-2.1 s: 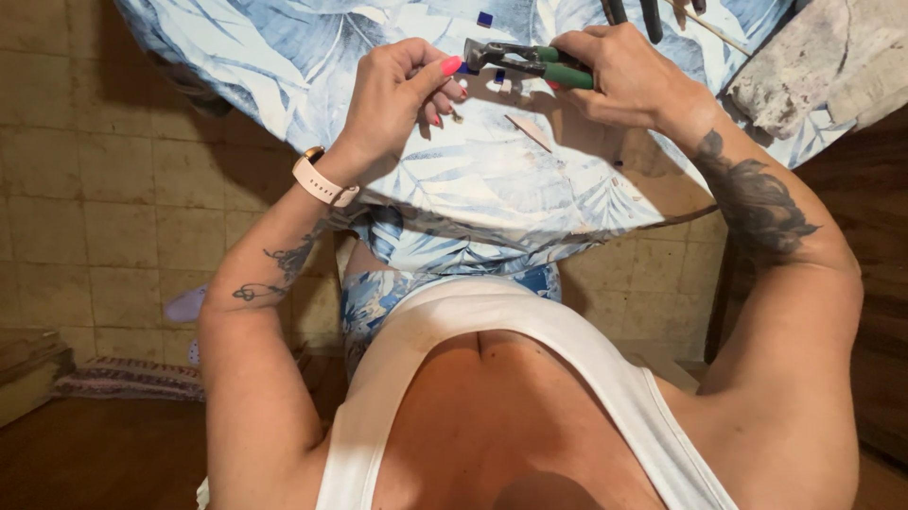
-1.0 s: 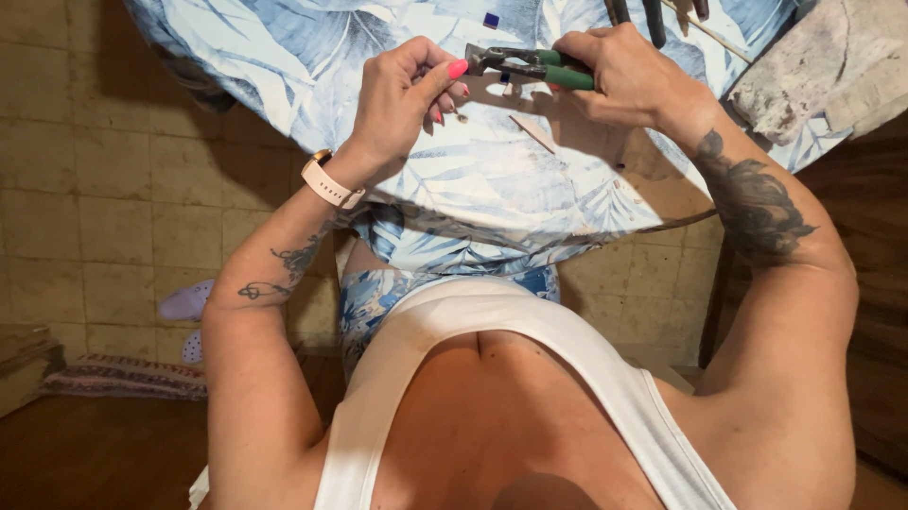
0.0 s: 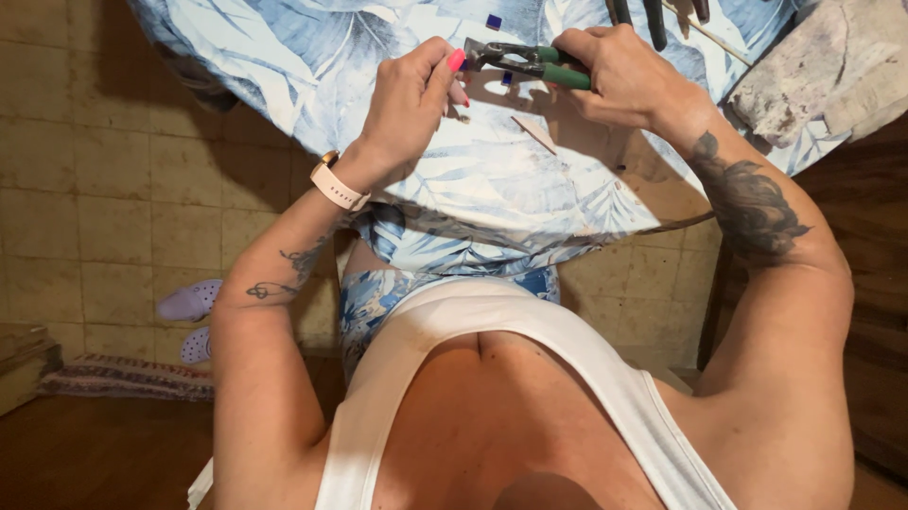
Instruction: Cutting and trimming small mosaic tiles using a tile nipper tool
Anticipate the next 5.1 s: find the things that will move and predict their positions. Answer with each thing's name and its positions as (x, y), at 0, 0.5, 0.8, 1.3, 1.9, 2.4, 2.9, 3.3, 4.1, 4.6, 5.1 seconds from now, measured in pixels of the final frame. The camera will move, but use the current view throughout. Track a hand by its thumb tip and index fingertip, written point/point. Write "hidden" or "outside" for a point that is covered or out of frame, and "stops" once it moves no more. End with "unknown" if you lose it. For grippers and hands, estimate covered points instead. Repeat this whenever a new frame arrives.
green-handled tile nippers: (528, 61) (549, 33) (725, 107) (799, 200) outside (771, 227) (696, 154) (668, 136) (682, 113) (648, 162) (647, 178)
long blue tile strip: (535, 135) (535, 135) (535, 135) (535, 135) (535, 135) (535, 135) (548, 162) (560, 174) (556, 138) (578, 136) (602, 151)
left hand: (459, 54)/(460, 85) (454, 44)/(452, 70) (536, 95)/(526, 102) (632, 201)/(619, 119) (710, 291)/(778, 268) (519, 151)/(551, 120) (554, 164)/(531, 163) (555, 182)/(563, 173) (563, 150)/(562, 127) (598, 123)/(606, 115) (640, 134)/(641, 129)
right hand: (558, 83)/(565, 65) (581, 58)/(588, 49) (688, 125)/(679, 113) (752, 218)/(725, 205) (879, 368)/(849, 329) (718, 244)/(694, 218) (650, 176)/(637, 166) (594, 167)/(603, 165) (594, 133)/(619, 134) (636, 181)/(627, 173) (664, 202)/(662, 186)

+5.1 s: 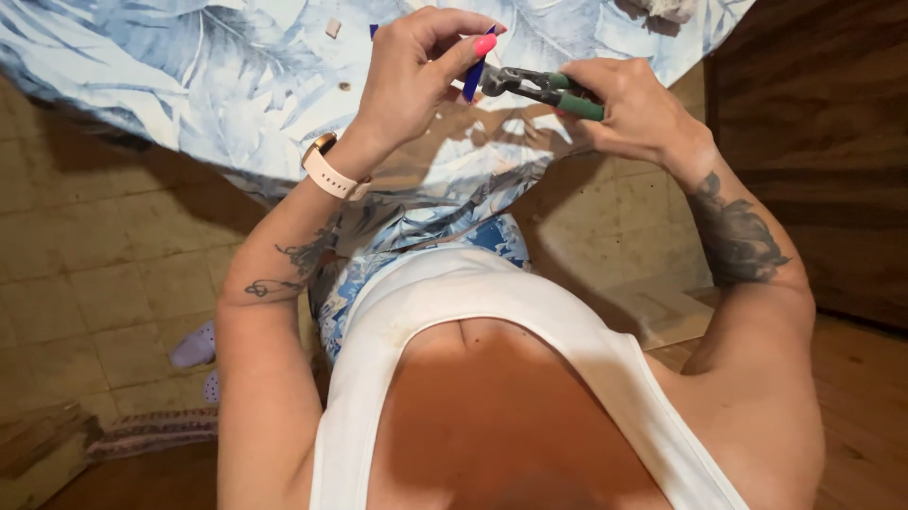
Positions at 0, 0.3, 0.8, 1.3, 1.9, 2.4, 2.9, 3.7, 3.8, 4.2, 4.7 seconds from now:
green-handled tile nippers: (545, 89) (546, 91) (544, 91) (541, 91) (547, 80) (545, 66) stops
long blue tile strip: (475, 71) (479, 75) (476, 78) (475, 80) (475, 57) (468, 51) (472, 39) (466, 42) (467, 42) (470, 49) (471, 52)
left hand: (490, 37)/(496, 33) (493, 43)/(500, 40) (489, 46)/(496, 39) (487, 48)/(494, 41) (481, 64)/(458, 95) (471, 59)/(459, 93) (469, 45)/(455, 81) (461, 50)/(453, 81) (463, 50)/(455, 80) (464, 56)/(453, 86) (465, 60)/(460, 89)
right hand: (568, 109)/(563, 93) (567, 107)/(562, 91) (566, 111)/(566, 95) (576, 112)/(558, 86) (570, 101)/(569, 92) (568, 77)/(567, 69) (567, 84)/(564, 54) (572, 81)/(568, 70) (573, 81)/(565, 70) (570, 83)/(558, 60) (568, 85)/(565, 73)

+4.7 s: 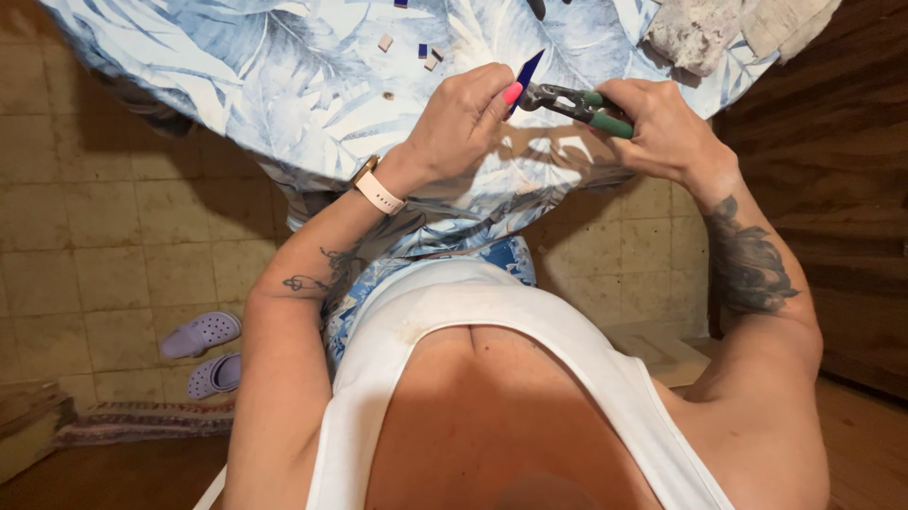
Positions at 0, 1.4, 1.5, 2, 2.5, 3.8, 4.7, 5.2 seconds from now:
green-handled tile nippers: (576, 105) (578, 110) (578, 111) (576, 115) (578, 115) (585, 93) (568, 93) (549, 107)
long blue tile strip: (524, 79) (524, 93) (524, 94) (522, 97) (523, 98) (513, 82) (495, 101) (497, 113)
left hand: (512, 88)/(502, 114) (517, 95)/(501, 122) (516, 95)/(502, 122) (514, 98)/(500, 126) (513, 100)/(500, 128) (509, 106)/(500, 121) (473, 103)/(471, 106) (474, 95)/(479, 112)
right hand: (598, 123)/(597, 111) (607, 128)/(598, 105) (605, 128)/(599, 105) (603, 132)/(598, 119) (607, 131)/(596, 114) (595, 122)/(588, 121) (586, 117)/(586, 101) (573, 127)/(573, 114)

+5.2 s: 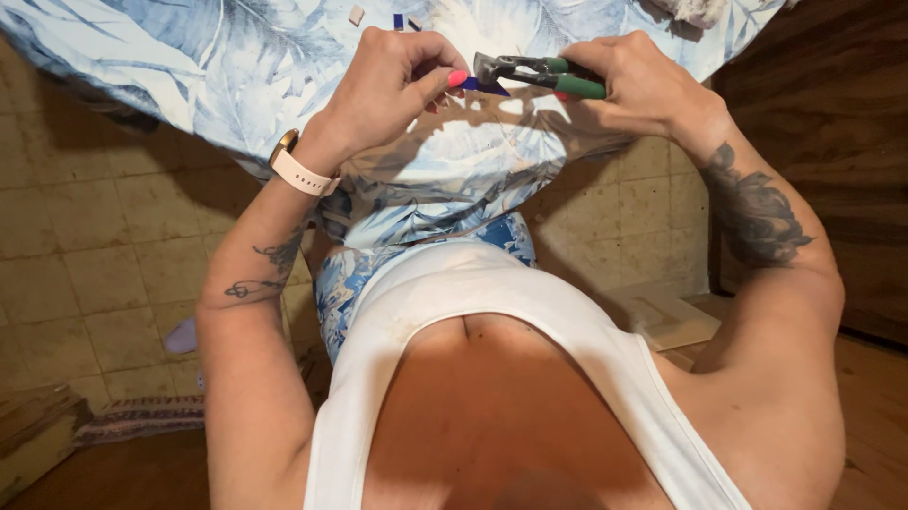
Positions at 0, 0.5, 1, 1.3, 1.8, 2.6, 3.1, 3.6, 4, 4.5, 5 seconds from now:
green-handled tile nippers: (539, 74) (538, 78) (540, 76) (538, 78) (545, 67) (551, 83) (550, 83) (550, 85) (574, 59) (546, 78) (543, 78)
long blue tile strip: (482, 86) (484, 84) (484, 83) (482, 84) (471, 77) (490, 77) (488, 77) (488, 79) (490, 80) (492, 105) (486, 97)
left hand: (456, 69)/(462, 86) (465, 68)/(467, 84) (465, 68)/(467, 84) (464, 68)/(466, 82) (464, 62)/(468, 76) (483, 63)/(486, 78) (480, 62)/(483, 77) (482, 62)/(486, 78) (486, 68)/(490, 81) (487, 94)/(475, 83) (483, 84)/(472, 121)
right hand: (566, 96)/(565, 79) (570, 98)/(568, 88) (573, 100)/(569, 84) (569, 100)/(572, 91) (572, 81)/(579, 77) (589, 100)/(573, 83) (577, 102)/(569, 78) (587, 101)/(575, 87) (575, 88)/(572, 82) (491, 110)/(511, 84) (487, 105)/(509, 69)

